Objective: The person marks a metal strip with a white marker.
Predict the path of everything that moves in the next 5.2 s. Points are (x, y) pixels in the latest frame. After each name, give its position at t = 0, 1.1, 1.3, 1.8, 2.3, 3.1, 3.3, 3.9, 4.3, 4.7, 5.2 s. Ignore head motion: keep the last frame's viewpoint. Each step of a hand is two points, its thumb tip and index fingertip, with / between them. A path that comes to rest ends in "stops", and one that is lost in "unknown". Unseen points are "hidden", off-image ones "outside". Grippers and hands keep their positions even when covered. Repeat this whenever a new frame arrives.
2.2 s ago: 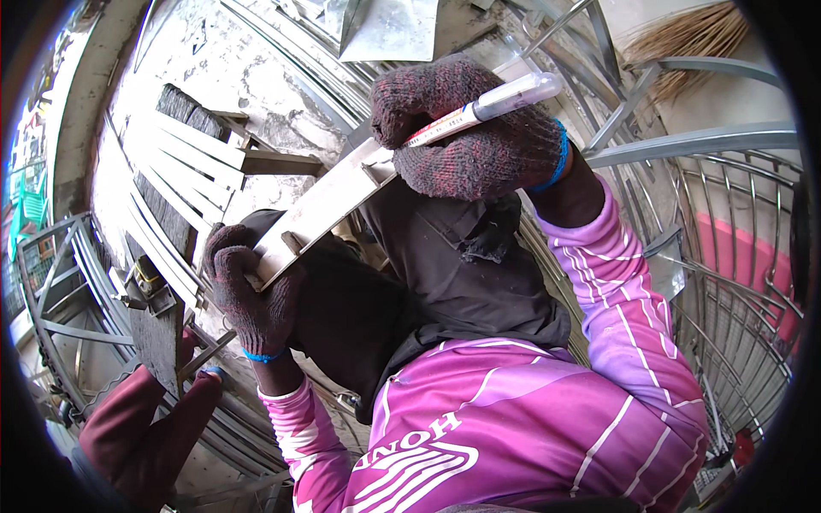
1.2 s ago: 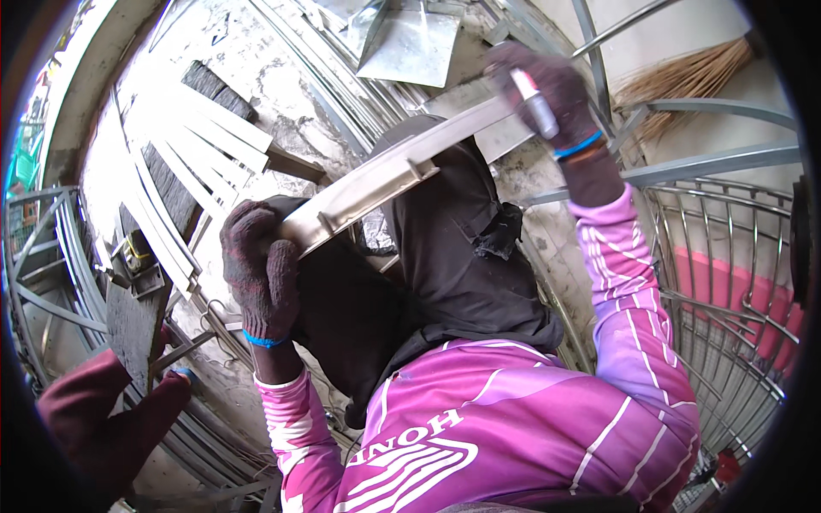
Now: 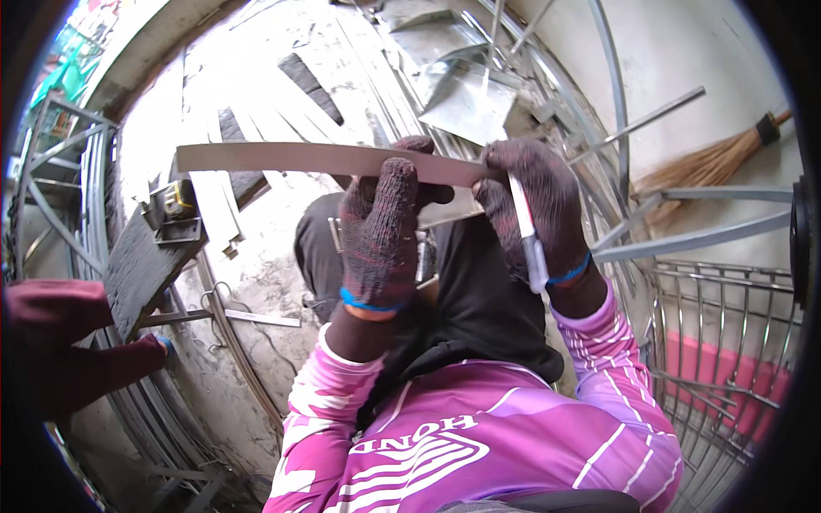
white marker pen: (526, 226) (565, 213) (563, 211) (559, 210) (569, 201) (509, 178) (442, 216) (418, 225) (414, 233) (458, 193) (484, 215)
steel marking jig with tabs: (417, 233) (419, 220) (418, 221) (415, 224) (418, 223) (415, 224) (393, 230) (355, 242) (351, 244) (392, 230) (400, 231)
flat metal strip: (336, 159) (463, 211) (465, 211) (460, 214) (440, 219) (438, 220) (513, 197) (515, 198) (509, 200) (392, 232) (408, 233)
left hand: (406, 164)/(428, 154) (365, 246)/(353, 204) (363, 249)/(348, 212) (369, 253)/(341, 224) (381, 248)/(351, 221) (383, 249)/(357, 223) (382, 247)/(355, 221) (377, 249)/(352, 214) (379, 249)/(357, 206) (383, 250)/(353, 221) (373, 249)/(347, 226)
right hand: (486, 188)/(496, 157) (542, 191)/(540, 174) (539, 194)/(538, 172) (535, 201)/(532, 174) (546, 199)/(535, 171) (523, 182)/(478, 153) (400, 248)/(378, 217) (370, 250)/(364, 229) (367, 255)/(360, 232) (401, 219)/(393, 196) (432, 237)/(428, 216)

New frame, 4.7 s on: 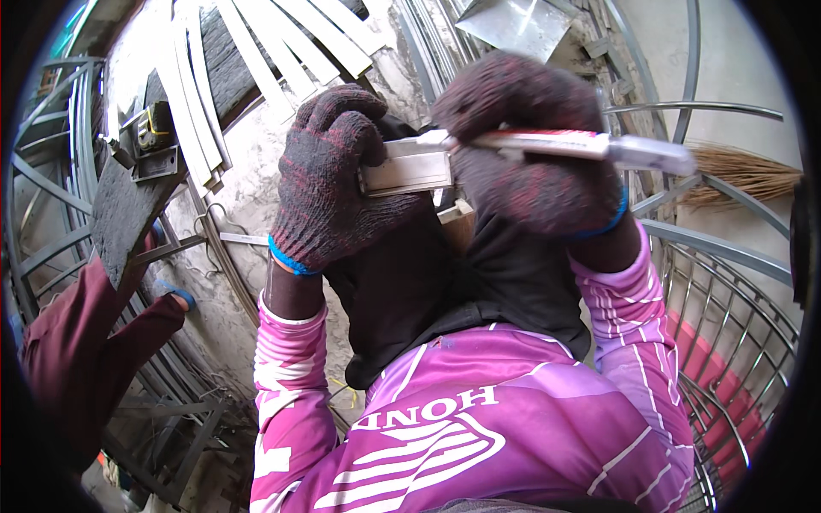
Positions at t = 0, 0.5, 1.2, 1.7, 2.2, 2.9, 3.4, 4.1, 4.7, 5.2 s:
white marker pen: (558, 144) (570, 173) (553, 184) (642, 153) (648, 132) (632, 165) (581, 164) (573, 160) (638, 115) (682, 188)
steel marking jig with tabs: (430, 167) (430, 168) (419, 169) (441, 163) (444, 151) (455, 191) (456, 170) (467, 170) (401, 179) (484, 157)
flat metal strip: (430, 169) (456, 167) (436, 171) (507, 162) (544, 84) (166, 121) (158, 85) (171, 113) stops
flat metal strip: hidden hidden hidden hidden hidden (249, 47) (249, 47) (197, 59) outside (549, 84)
left hand: (412, 189)/(373, 149) (398, 186)/(365, 156) (402, 191)/(361, 160) (397, 187)/(357, 157) (370, 166)/(352, 96) (196, 152)/(177, 123) (210, 110)/(192, 102) (227, 92)/(216, 72) (576, 178)/(604, 143) (395, 190)/(368, 88)
right hand: (457, 164)/(452, 128) (495, 191)/(493, 160) (482, 205)/(477, 165) (574, 129)/(582, 100) (624, 101)/(627, 87) (579, 108)/(586, 84) (531, 128)/(527, 103) (530, 122)/(525, 99) (585, 53)/outside (655, 148)/(658, 132)

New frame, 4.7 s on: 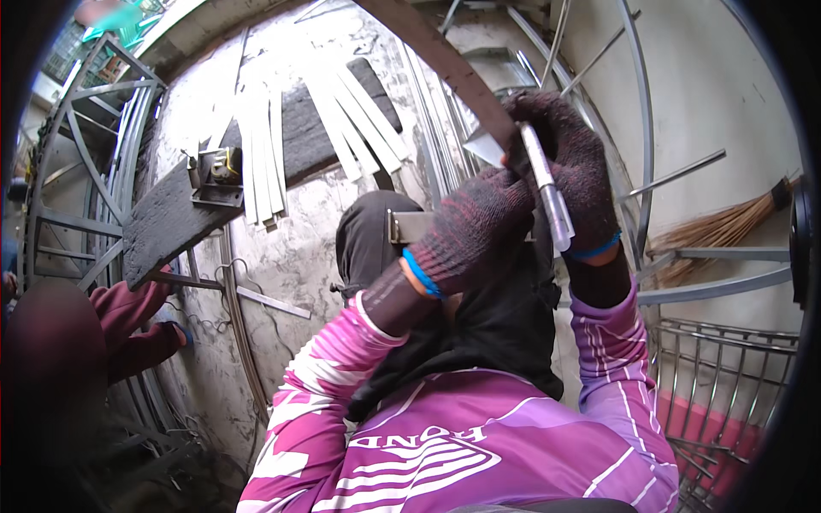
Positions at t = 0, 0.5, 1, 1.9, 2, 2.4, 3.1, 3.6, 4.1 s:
white marker pen: (541, 177) (621, 240) (586, 237) (606, 244) (603, 241) (574, 236) (489, 220) (483, 233) (485, 237)
steel marking jig with tabs: (413, 227) (465, 224) (466, 235) (459, 237) (458, 236) (467, 232) (422, 234) (413, 241) (415, 241)
flat metal strip: (443, 64) (519, 184) (480, 224) (500, 234) (497, 232) (491, 234) (559, 222) (566, 225) (572, 227)
left hand: (518, 228)/(533, 203) (406, 247)/(399, 176) (422, 251)/(426, 199) (405, 251)/(394, 222) (412, 247)/(399, 221) (428, 250)/(405, 221) (434, 251)/(407, 220) (438, 253)/(413, 219) (442, 251)/(417, 218)
right hand: (508, 150)/(507, 109) (596, 216)/(597, 203) (563, 223)/(558, 209) (580, 226)/(586, 205) (578, 227)/(589, 201) (540, 247)/(552, 203) (445, 239)/(443, 210) (439, 247)/(432, 216) (437, 246)/(436, 220)

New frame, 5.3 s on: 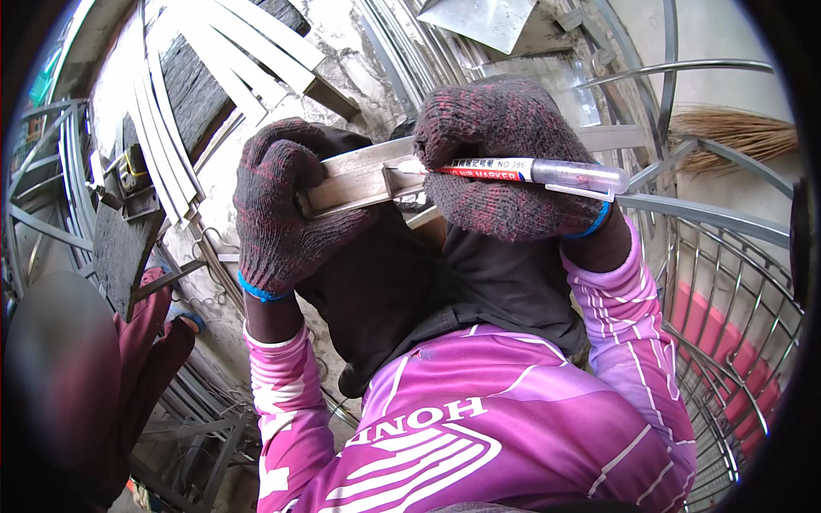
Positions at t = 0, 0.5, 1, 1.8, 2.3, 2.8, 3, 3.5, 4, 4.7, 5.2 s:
white marker pen: (516, 171) (558, 135) (608, 142) (602, 147) (609, 133) hidden hidden (589, 171) (628, 178) (620, 160) (609, 169)
steel marking jig with tabs: (387, 174) (394, 170) (401, 163) (395, 164) (406, 155) (483, 170) (483, 170) (483, 170) (483, 170) (397, 161) (451, 153)
flat metal strip: (404, 177) (446, 162) (453, 154) (455, 153) (475, 139) (590, 88) outside (280, 66) (456, 111) (440, 149) (452, 155)
left hand: (370, 208)/(316, 176) (363, 203)/(310, 175) (352, 201)/(304, 178) (345, 205)/(296, 180) (302, 177)/(302, 139) (412, 150)/(392, 27) (302, 96)/(301, 72) (471, 123)/(495, 80) (340, 215)/(262, 123) (360, 191)/(312, 144) (346, 199)/(288, 171)
right hand: (434, 198)/(433, 157) (485, 151)/(486, 115) (543, 152)/(544, 130) (534, 148)/(545, 132) (586, 90)/(584, 80) unknown

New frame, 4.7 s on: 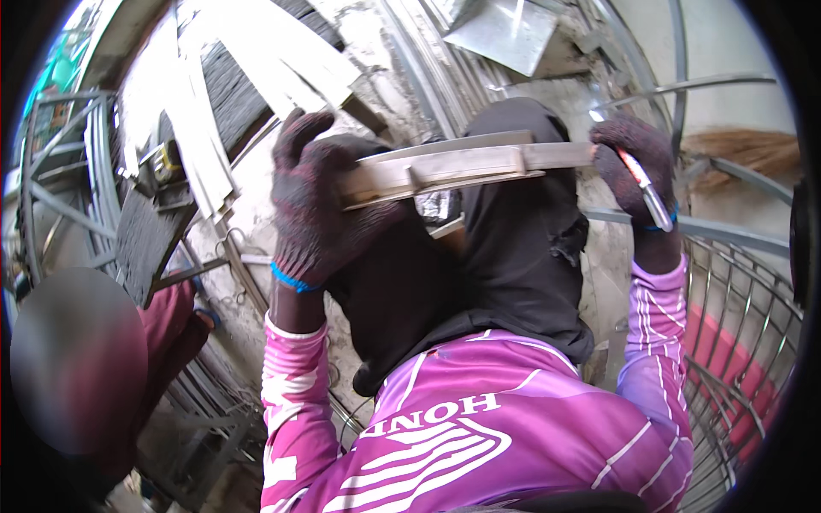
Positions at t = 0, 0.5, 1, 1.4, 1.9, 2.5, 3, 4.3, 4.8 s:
white marker pen: (639, 180) (628, 189) (678, 176) (516, 205) (473, 221) (460, 227) (462, 228) (551, 213) (602, 178)
steel marking jig with tabs: (443, 169) (471, 168) (452, 170) (402, 200) (360, 212) (354, 214) (356, 215) (424, 194) (436, 188)
flat metal strip: (475, 164) (478, 171) (499, 170) (422, 198) (587, 168) (587, 165) (591, 166) (427, 200) (478, 188)
left hand: (397, 200)/(355, 151) (383, 206)/(330, 175) (401, 203)/(348, 172) (407, 215)/(358, 188) (404, 218)/(364, 185) (402, 220)/(360, 176) (406, 223)/(363, 174) (404, 221)/(354, 190) (409, 221)/(355, 188)
right hand: (599, 149)/(598, 137) (597, 160)/(595, 140) (642, 136)/(646, 108) (430, 230)/(409, 176) (391, 244)/(384, 209) (383, 239)/(359, 205) (378, 235)/(359, 209) (471, 226)/(466, 201) (522, 194)/(520, 149)

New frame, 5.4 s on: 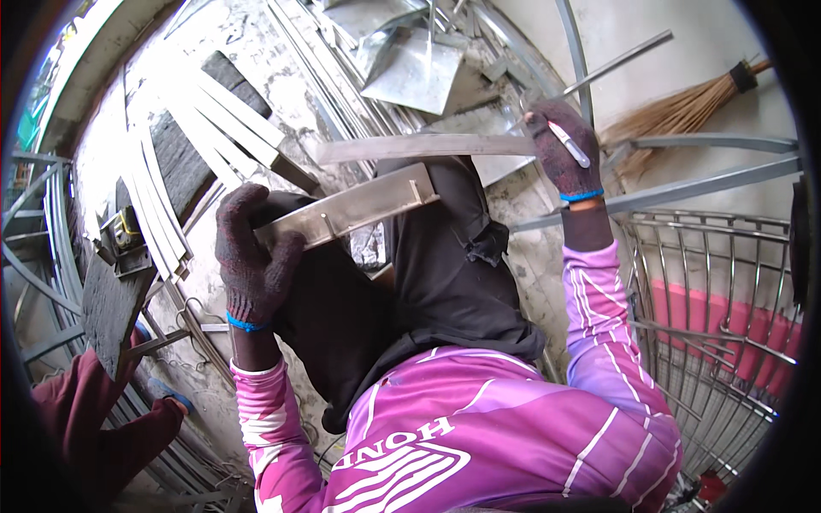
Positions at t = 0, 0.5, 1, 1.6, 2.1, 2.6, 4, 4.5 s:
white marker pen: (566, 142) (549, 113) (483, 172) (478, 173) (477, 174) (483, 171) (581, 176) (551, 191)
steel marking jig with tabs: (353, 208) (355, 225) (359, 216) (366, 211) (368, 211) (370, 208) (378, 212) (386, 216)
flat metal strip: (430, 146) (331, 135) (140, 209) (149, 204) stops
flat metal strip: hidden (179, 150) (179, 150) (199, 117) (190, 131) (194, 128) (421, 163) (391, 196)
left hand: (292, 233)/(262, 191) (263, 210)/(241, 194) (166, 237)/(142, 229) (256, 141)/(218, 130) (240, 167)/(209, 151) (234, 167)/(205, 140) (339, 264)/(265, 175) (354, 232)/(304, 177)
right hand: (530, 116)/(532, 112) (495, 54)/(497, 34) (430, 157)/(421, 139) (429, 156)/(424, 144) (426, 157)/(422, 144) (430, 156)/(425, 142) (534, 153)/(527, 142) (508, 166)/(502, 155)

